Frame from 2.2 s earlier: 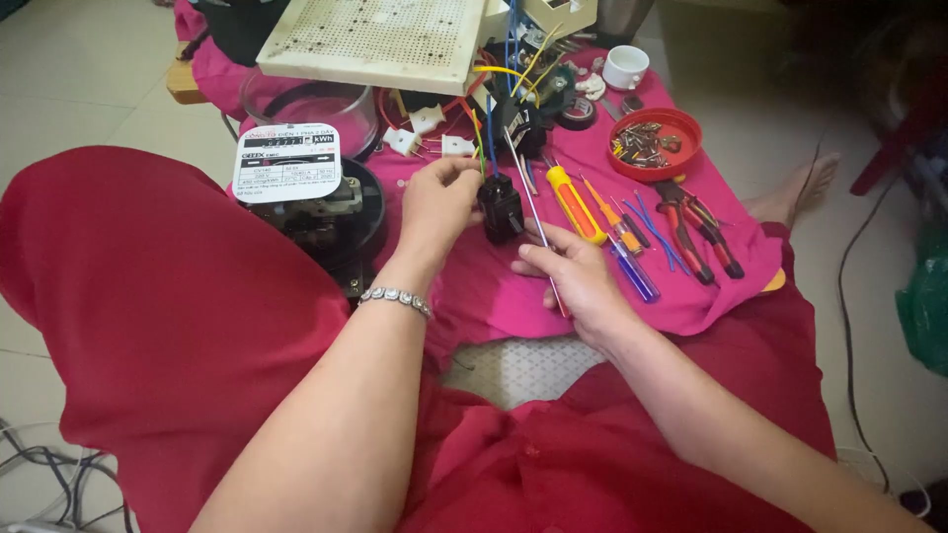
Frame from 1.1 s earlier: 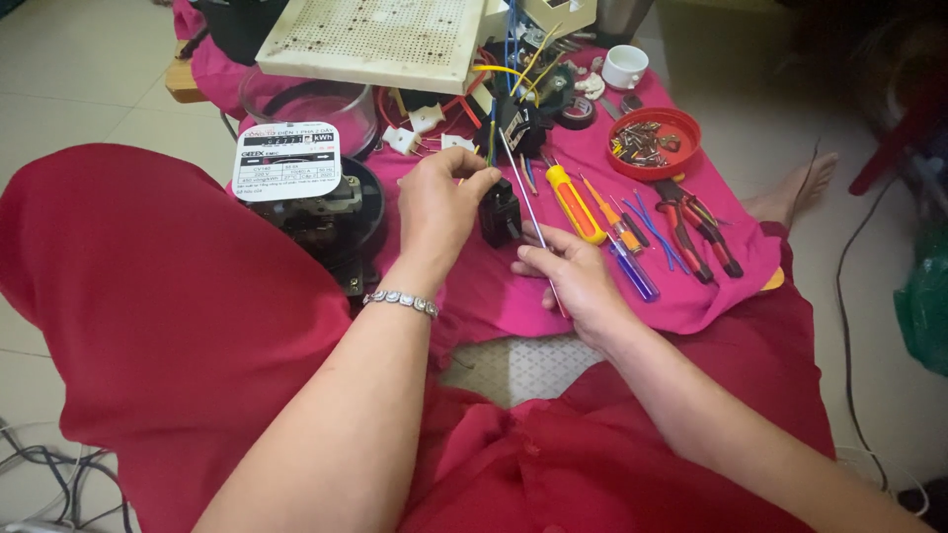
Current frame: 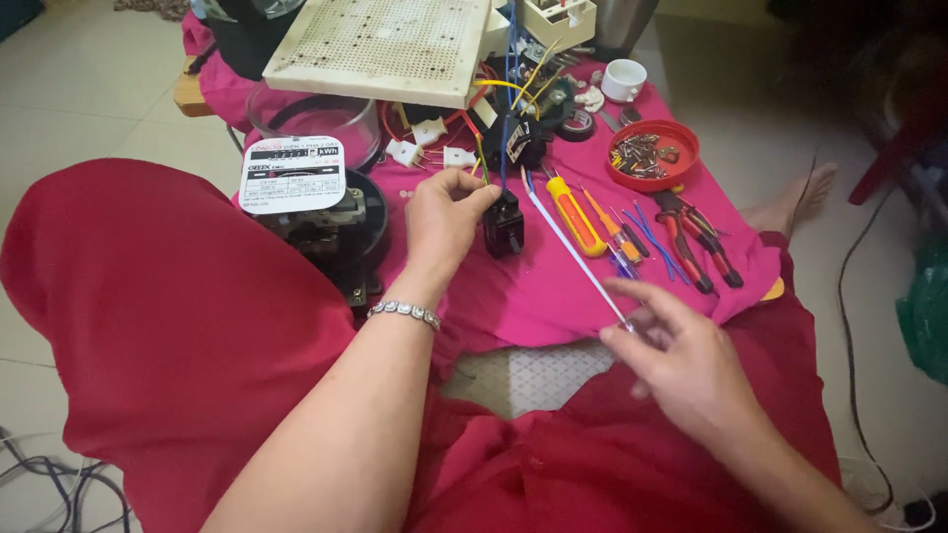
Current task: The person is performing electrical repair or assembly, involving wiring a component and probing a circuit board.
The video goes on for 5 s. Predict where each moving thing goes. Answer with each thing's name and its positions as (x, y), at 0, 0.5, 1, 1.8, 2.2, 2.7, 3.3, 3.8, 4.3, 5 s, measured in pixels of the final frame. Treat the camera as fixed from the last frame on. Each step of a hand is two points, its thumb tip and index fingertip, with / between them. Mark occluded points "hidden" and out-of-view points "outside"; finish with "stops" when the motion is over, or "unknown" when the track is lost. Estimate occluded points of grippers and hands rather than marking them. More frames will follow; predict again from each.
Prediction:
long red-handled screwdriver: (604, 295) (585, 303) (587, 307) (591, 327) (588, 321) (588, 320) (588, 326) (588, 314) (588, 321) (589, 322)
short green wire: (481, 157) (483, 161) (492, 164) (497, 172) (498, 173) (500, 175) stops
left hand: (492, 194)/(484, 196) (492, 197)/(484, 197) (496, 204)/(490, 206) (498, 209)/(494, 207) stops
right hand: (610, 332)/(611, 280) (596, 336)/(591, 299) (597, 335)/(588, 304) (615, 327)/(581, 338) (612, 329)/(588, 336) (613, 332)/(587, 334) (612, 332)/(582, 338) (609, 336)/(592, 318) (598, 344)/(590, 330) (599, 347)/(590, 329)

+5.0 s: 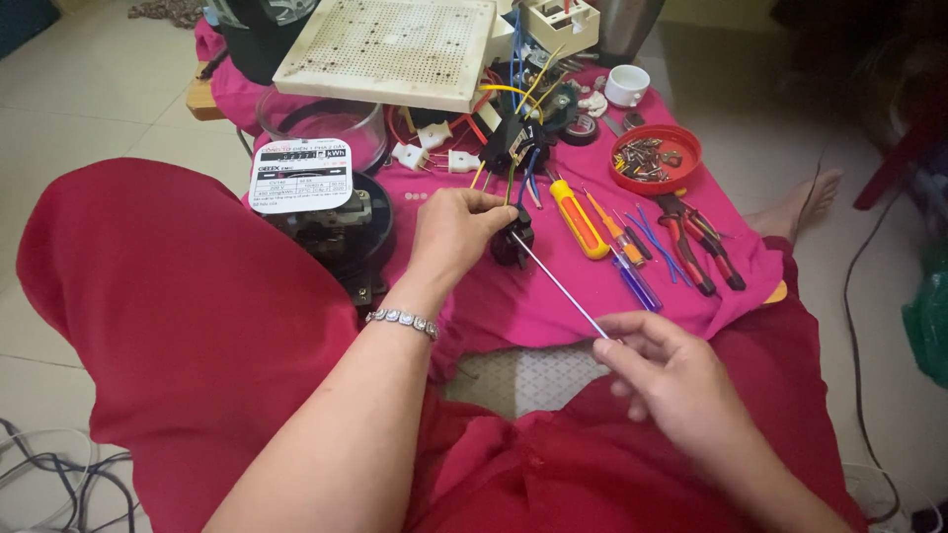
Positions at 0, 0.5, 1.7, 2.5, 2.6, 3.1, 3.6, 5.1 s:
long red-handled screwdriver: (594, 326) (594, 330) (593, 327) (595, 333) (592, 335) (595, 331) (589, 330) (609, 314)
short green wire: (510, 182) (510, 183) (512, 188) (512, 185) (510, 186) (513, 184) (509, 188) (469, 166)
left hand: (507, 216)/(500, 209) (507, 218)/(502, 211) (507, 221)/(500, 211) (508, 217)/(501, 208) (506, 218)/(497, 210) (508, 218)/(503, 208) (506, 220)/(499, 210) (485, 195)/(489, 195)
right hand: (604, 350)/(595, 332) (619, 333)/(594, 353) (630, 329)/(610, 349) (603, 347)/(588, 331) (596, 357)/(586, 323) (628, 331)/(597, 338) (606, 345)/(579, 323) (599, 337)/(585, 339)

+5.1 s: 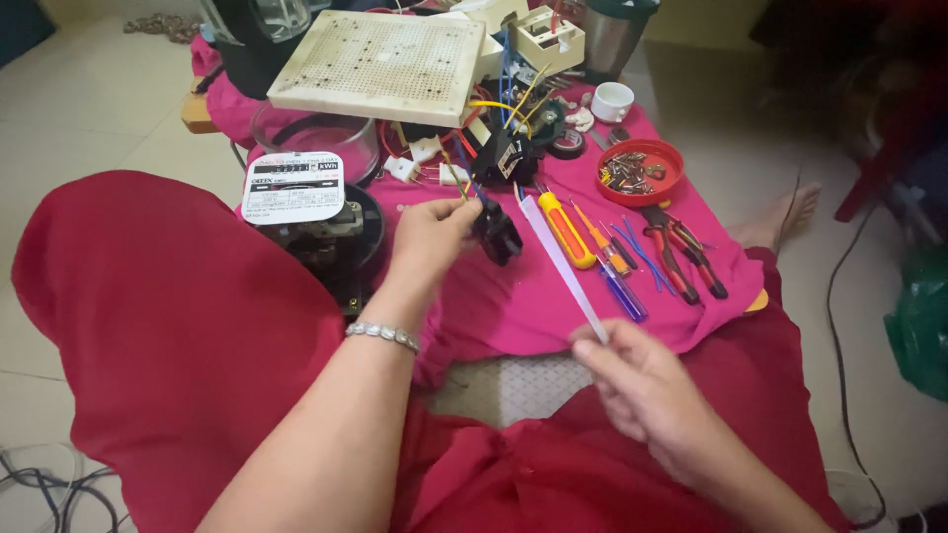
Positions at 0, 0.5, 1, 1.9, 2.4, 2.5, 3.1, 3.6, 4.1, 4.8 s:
black circuit breaker with wire leads: (496, 232) (545, 241) (547, 246) (536, 301) (550, 230) (545, 227) (495, 232) (486, 237) stops
long red-handled screwdriver: (595, 323) (584, 251) (581, 244) (567, 286) (586, 229) (580, 223) (596, 241) (600, 252) (608, 241) (645, 255)
short green wire: (458, 181) (488, 183) (485, 184) (531, 217) (593, 176) (585, 168) (488, 173) (505, 190) (511, 197) (512, 198)
yellow-handled screwdriver: (564, 230) (564, 230) (564, 230) (564, 230) (564, 230) (564, 230) (564, 230) (564, 230) (568, 224) (606, 238)
left hand: (473, 208)/(478, 208) (516, 207)/(519, 213) (513, 203)/(521, 216) (545, 254)/(534, 263) (533, 216)/(532, 227) (531, 215)/(530, 224) (507, 232)/(487, 233) (493, 252)/(473, 239) stops
right hand: (586, 346)/(572, 348) (574, 250)/(568, 252) (586, 245)/(561, 251) (539, 281)/(539, 281) (560, 217)/(579, 234) (556, 209)/(574, 229) (579, 238)/(575, 244) (575, 278)/(608, 257) (591, 241)/(617, 248) (631, 268)/(653, 274)

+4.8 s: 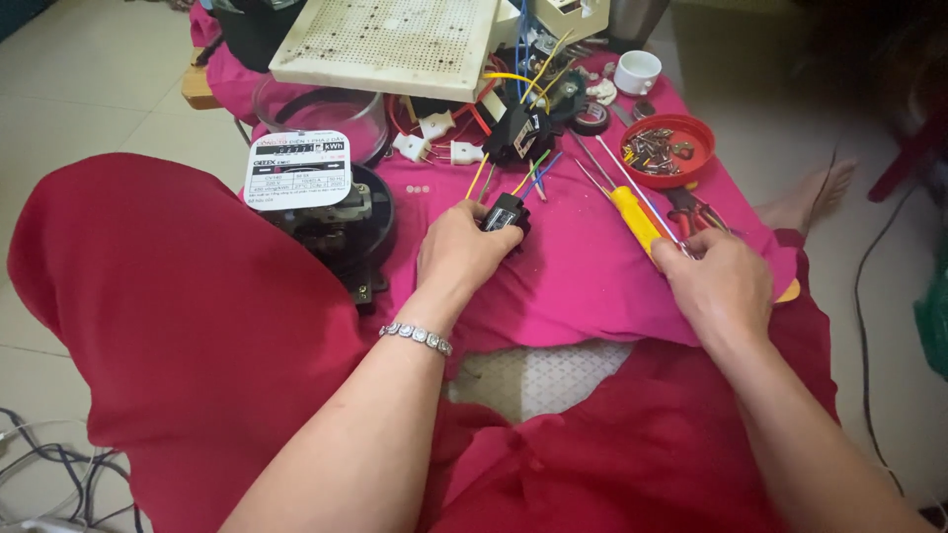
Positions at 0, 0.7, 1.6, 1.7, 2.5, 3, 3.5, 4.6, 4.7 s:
black circuit breaker with wire leads: (505, 219) (503, 219) (513, 218) (511, 219) (514, 211) (523, 215) (526, 217) (514, 208) (515, 208)
long red-handled screwdriver: (671, 237) (631, 215) (616, 308) (613, 309) (603, 304) (596, 303) (594, 317) (583, 318) (583, 318)
short green wire: (530, 175) (528, 173) (562, 192) (560, 193) (559, 189) (566, 188) (570, 189) (554, 170) (555, 171)
yellow-handled screwdriver: (637, 219) (602, 199) (621, 199) stops
left hand: (511, 240)/(491, 221) (509, 240)/(487, 222) (513, 251)/(494, 203) (509, 249)/(494, 204) (479, 199)/(479, 213) (496, 197)/(493, 199) (498, 211)/(508, 206) (486, 210)/(490, 198) (487, 209)/(493, 198)
right hand: (656, 250)/(679, 257) (617, 224)/(638, 229) (628, 332)/(619, 310) (618, 333)/(612, 312) (619, 325)/(611, 302) (608, 326)/(599, 301) (626, 325)/(597, 315) (599, 313)/(575, 310) (596, 313)/(564, 301)

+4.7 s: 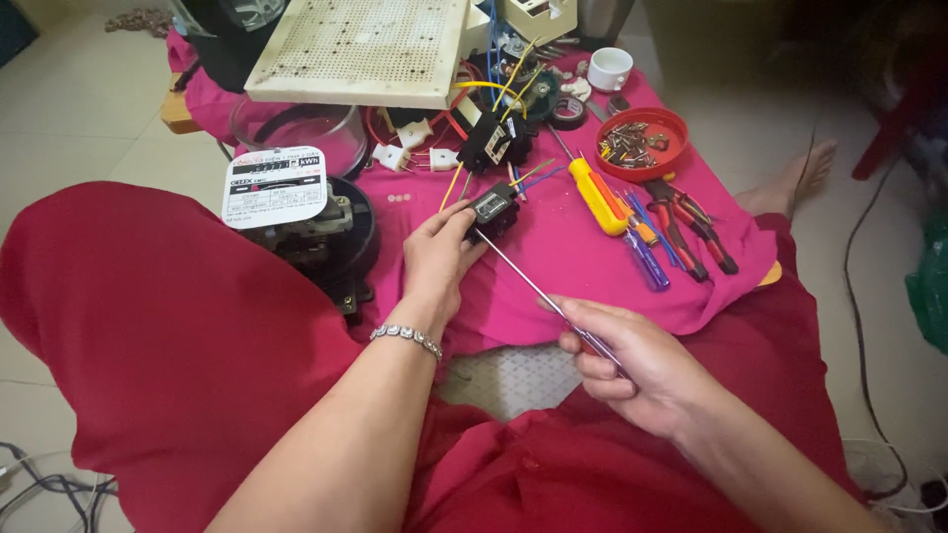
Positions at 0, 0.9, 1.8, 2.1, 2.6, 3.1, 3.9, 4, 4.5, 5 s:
long red-handled screwdriver: (563, 315) (564, 305) (568, 301) (565, 305) (567, 298) stops
right hand: (575, 309)/(544, 300) (572, 333)/(564, 298) (577, 334)/(571, 297) (583, 324)/(565, 304) (574, 334)/(574, 295) (592, 319)/(574, 305) (586, 325)/(575, 298) (583, 332)/(578, 291) (594, 313)/(577, 298) (589, 327)/(580, 301)

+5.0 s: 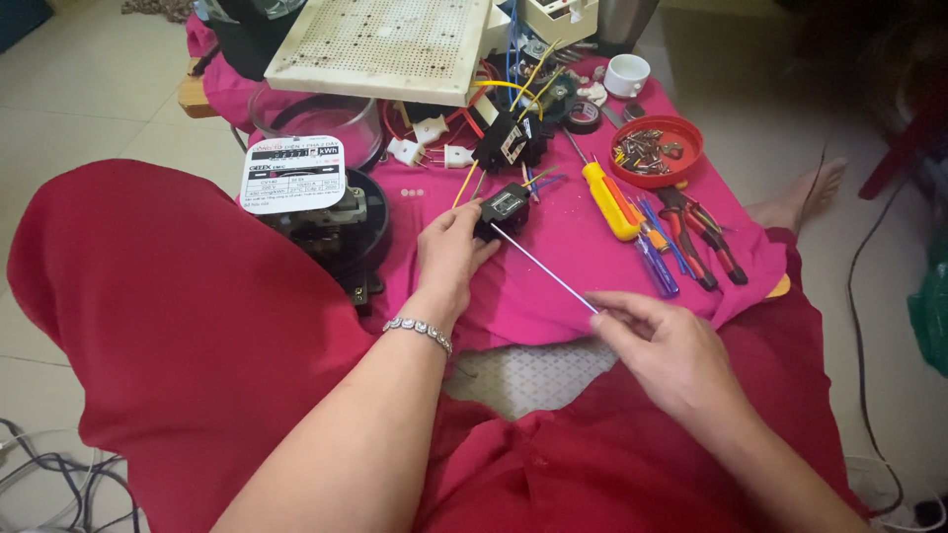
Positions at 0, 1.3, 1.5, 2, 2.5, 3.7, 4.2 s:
short green wire: (538, 176) (542, 185) (544, 182) (544, 183) (528, 173) (556, 185) (554, 184)
right hand: (600, 330)/(591, 303) (605, 336)/(602, 297) (605, 323)/(591, 304) (608, 332)/(600, 297) (608, 325)/(600, 295) (612, 321)/(598, 304) (595, 326)/(571, 321)

